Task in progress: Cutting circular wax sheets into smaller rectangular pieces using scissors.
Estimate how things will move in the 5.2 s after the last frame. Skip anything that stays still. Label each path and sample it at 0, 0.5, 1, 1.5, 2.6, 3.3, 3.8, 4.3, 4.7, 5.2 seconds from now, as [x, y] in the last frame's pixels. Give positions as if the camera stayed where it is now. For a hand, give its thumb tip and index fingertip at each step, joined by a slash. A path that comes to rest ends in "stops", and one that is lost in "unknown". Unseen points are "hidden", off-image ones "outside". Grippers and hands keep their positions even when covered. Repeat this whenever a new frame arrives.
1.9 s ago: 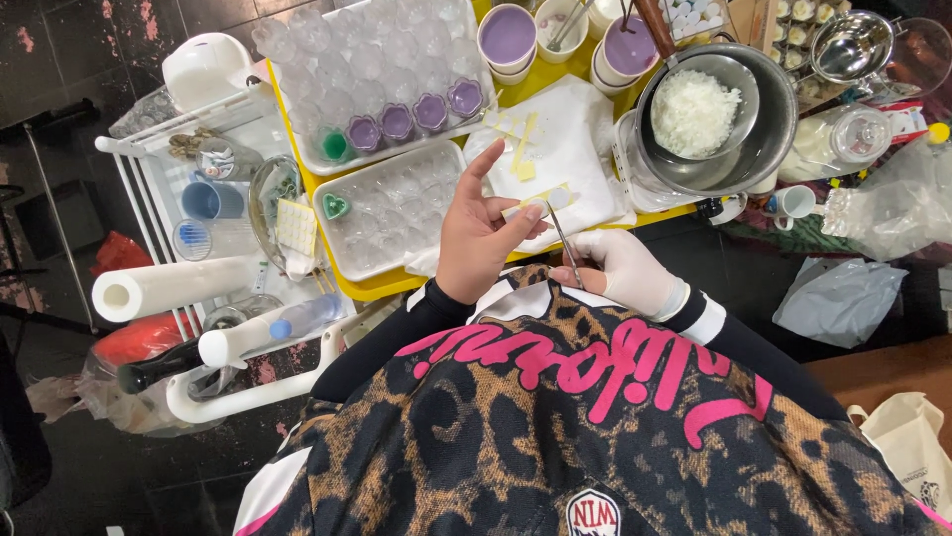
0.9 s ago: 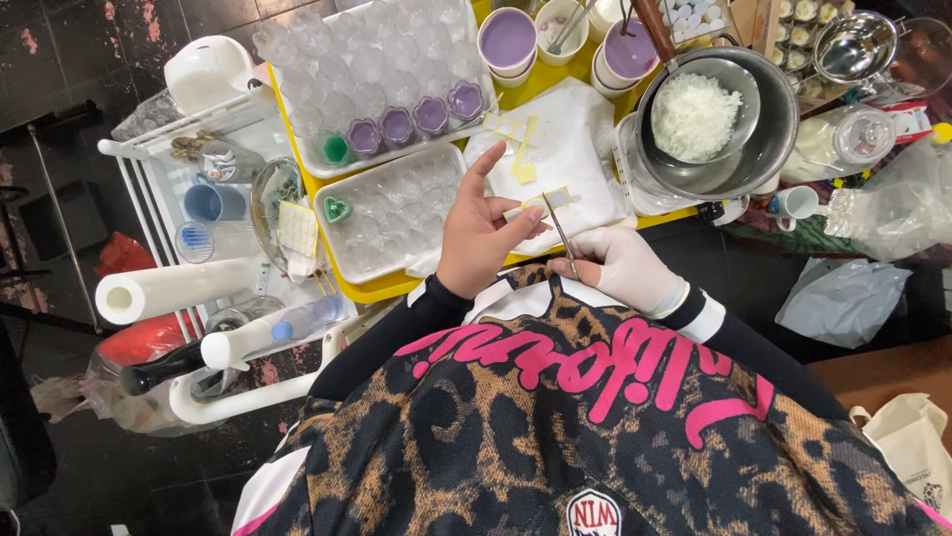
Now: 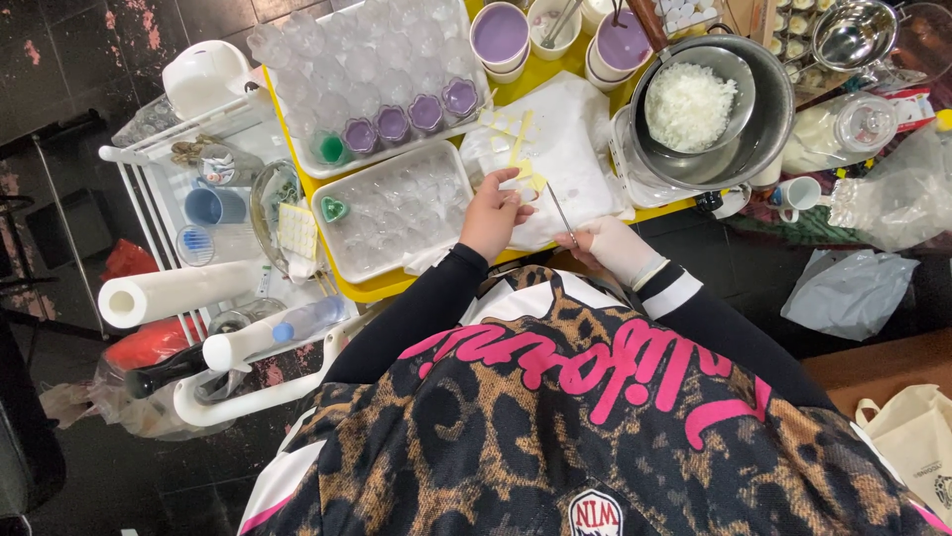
small metal scissors: [567, 223] [563, 238] [561, 244] [559, 248] [559, 248] [558, 233] [558, 225] [571, 223] stops
yellow-backed strip of wax circles: [500, 122] [500, 122] [500, 122] [500, 122] [500, 122] [500, 122] [500, 122] [501, 129] [502, 135] [503, 142]
left hand: [517, 194]/[517, 172] [512, 192]/[490, 154] [512, 201]/[479, 149] [517, 212]/[480, 155] [518, 217]/[478, 150] [528, 205]/[505, 168] [531, 197]/[510, 158] [497, 126]/[499, 119] [494, 123]/[497, 119] [505, 155]/[503, 142]
right hand: [559, 237]/[572, 256] [556, 264]/[577, 275] [551, 276]/[572, 282] [552, 280]/[572, 284] [552, 279]/[564, 285] [552, 253]/[561, 268] [551, 237]/[572, 256] [563, 240]/[579, 259] [567, 243]/[581, 263] [561, 242]/[573, 260]

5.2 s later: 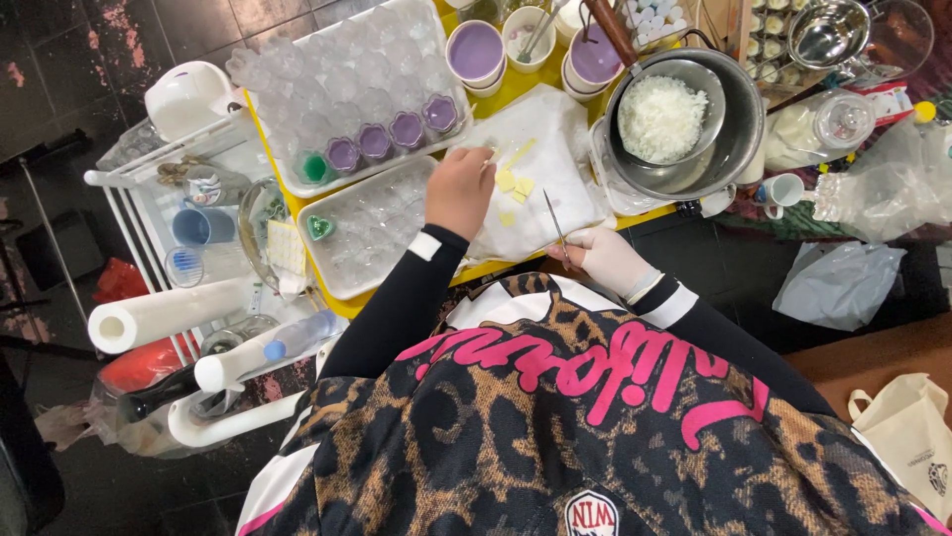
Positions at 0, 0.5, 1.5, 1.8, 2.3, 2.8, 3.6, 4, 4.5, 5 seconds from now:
small metal scissors: [559, 232] [549, 248] [549, 252] [549, 252] [548, 248] [547, 243] [558, 236] [553, 245] stops
yellow-backed strip of wax circles: [488, 158] [500, 209] [519, 215] [520, 215] [520, 215] [522, 213] [523, 208] [517, 204] [510, 199] [517, 213]
left hand: [491, 167]/[489, 155] [496, 214]/[503, 217] [514, 227]/[517, 233] [515, 226]/[518, 232] [512, 225]/[516, 232] [517, 221]/[519, 232] [524, 217]/[528, 224] [512, 213]/[516, 199] [506, 210]/[496, 187] [514, 222]/[500, 193]
right hand: [551, 252]/[564, 269] [542, 273]/[557, 283] [543, 281]/[567, 285] [542, 280]/[568, 287] [547, 275]/[583, 287] [545, 265]/[557, 279] [555, 254]/[571, 270] [548, 266]/[559, 278] [547, 270]/[550, 278] [542, 274]/[570, 282]

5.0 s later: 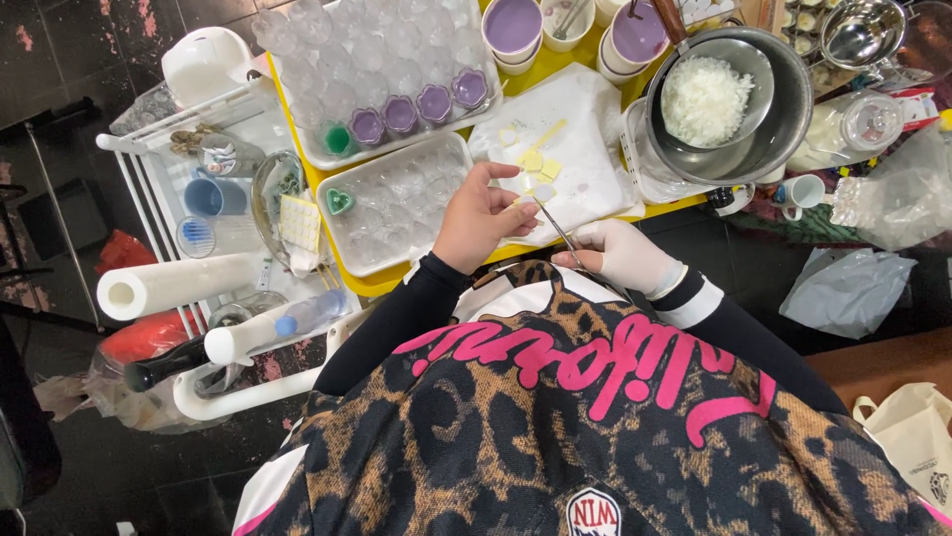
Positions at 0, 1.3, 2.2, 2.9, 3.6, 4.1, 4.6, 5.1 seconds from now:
right hand: [556, 261]/[584, 271] [557, 262]/[589, 270] [561, 246]/[563, 253] [558, 259]/[569, 267] [556, 263]/[574, 271] [557, 265]/[572, 271] [569, 261]/[585, 274] [568, 247]/[585, 262]

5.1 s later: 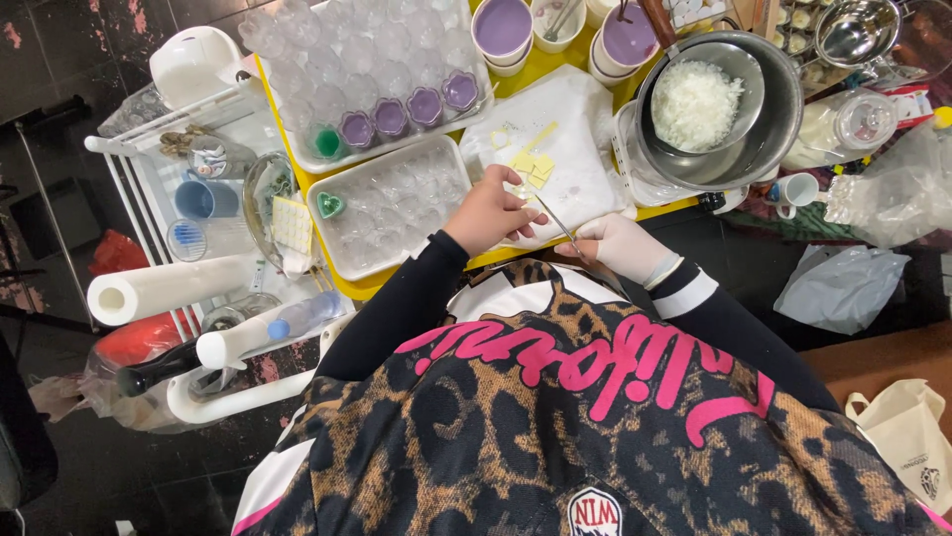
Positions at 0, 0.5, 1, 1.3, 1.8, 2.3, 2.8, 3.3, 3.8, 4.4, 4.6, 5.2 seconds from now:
small metal scissors: [564, 229] [584, 224] [586, 225] [572, 228] [561, 229] [576, 199] [570, 224] [569, 240] stops
pale strip of wax circles: hidden hidden hidden [474, 160] [490, 181] [514, 221] [529, 208] [544, 202] stops
left hand: [531, 210]/[518, 184] [503, 129]/[495, 99] [501, 106]/[489, 110] [456, 142]/[462, 145] [477, 178]/[477, 156] [512, 220]/[503, 214] [513, 219]/[519, 221] [529, 212]/[533, 209] stops
right hand: [566, 249]/[582, 264] [583, 245]/[584, 254] [581, 247]/[594, 263] [566, 251]/[565, 253] [553, 252]/[557, 262] [557, 216]/[548, 221] [562, 245]/[564, 255] [558, 268]/[585, 276] stops

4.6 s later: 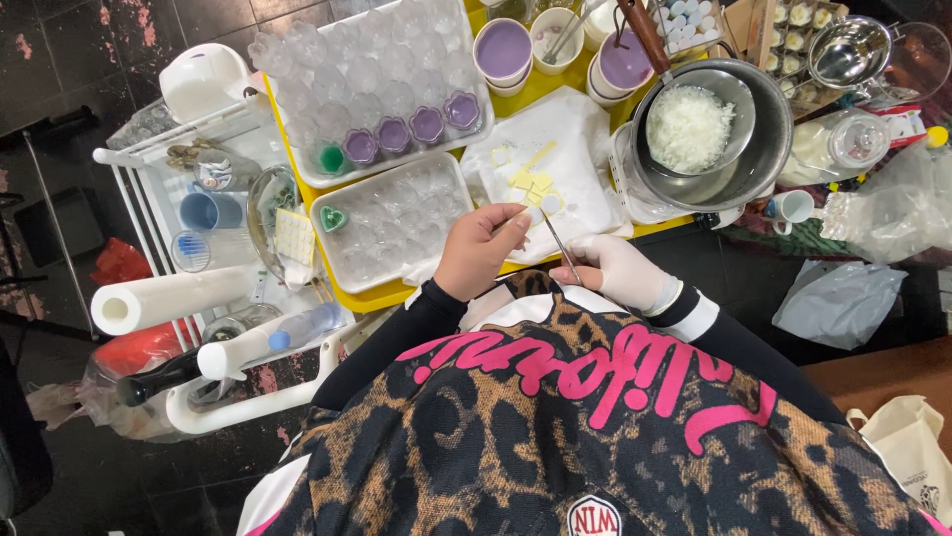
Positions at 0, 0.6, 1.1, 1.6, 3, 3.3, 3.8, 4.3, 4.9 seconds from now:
small metal scissors: [562, 247] [562, 247] [561, 245] [561, 241] [559, 242] [559, 241] [557, 241] [567, 228] [562, 241]
pale strip of wax circles: [540, 210] [541, 209] [541, 208] [541, 206] [533, 205] [534, 206] [537, 205] [520, 195] [531, 197]
left hand: [524, 222]/[531, 218] [523, 222]/[532, 217] [522, 221]/[531, 218] [527, 218]/[532, 218] [528, 213]/[522, 175] [527, 214]/[522, 176] [530, 218]/[522, 177] [518, 206]/[517, 186] [522, 209]/[509, 183]
right hand: [553, 274]/[571, 281] [554, 275]/[578, 283] [555, 272]/[585, 281] [554, 267]/[563, 279] [552, 262]/[562, 276] [553, 264]/[564, 278] [549, 261]/[549, 271] [559, 250]/[575, 269] [556, 264]/[555, 270]

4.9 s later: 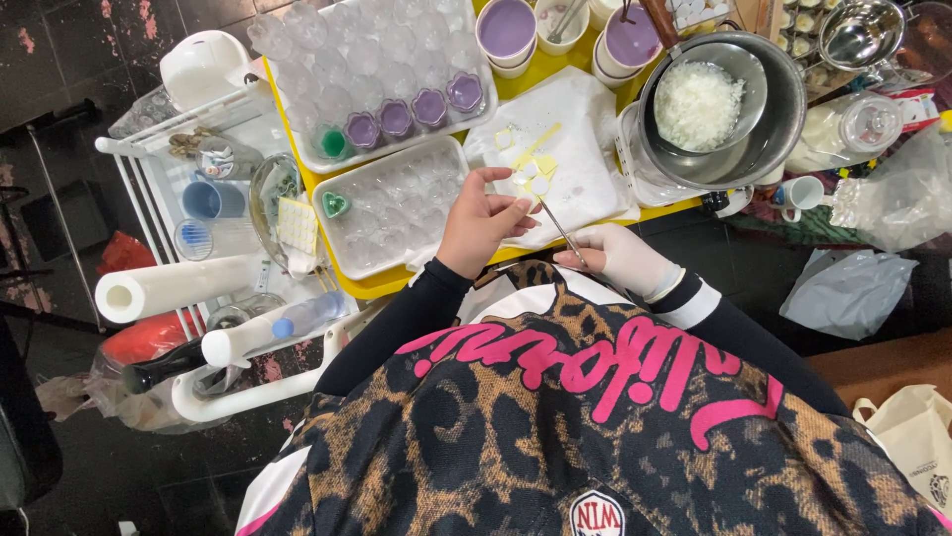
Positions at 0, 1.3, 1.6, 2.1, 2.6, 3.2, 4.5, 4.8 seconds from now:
small metal scissors: [564, 235] [561, 241] [560, 239] [558, 230] [570, 217] stops
pale strip of wax circles: [533, 191] [537, 206] [538, 207] [529, 194] [505, 180] hidden hidden hidden
left hand: [524, 202]/[510, 176] [527, 216]/[514, 180] [528, 219]/[517, 180] [530, 208]/[517, 171] [512, 195]/[497, 163] [493, 169]/[486, 146] [517, 149]/[513, 146] [510, 128]/[509, 128]
right hand: [558, 258]/[557, 265] [556, 265]/[588, 278] [556, 265]/[588, 278] [553, 246]/[556, 258] [561, 234]/[566, 261] [556, 226]/[559, 253] [561, 233]/[570, 253] [559, 235]/[570, 256]

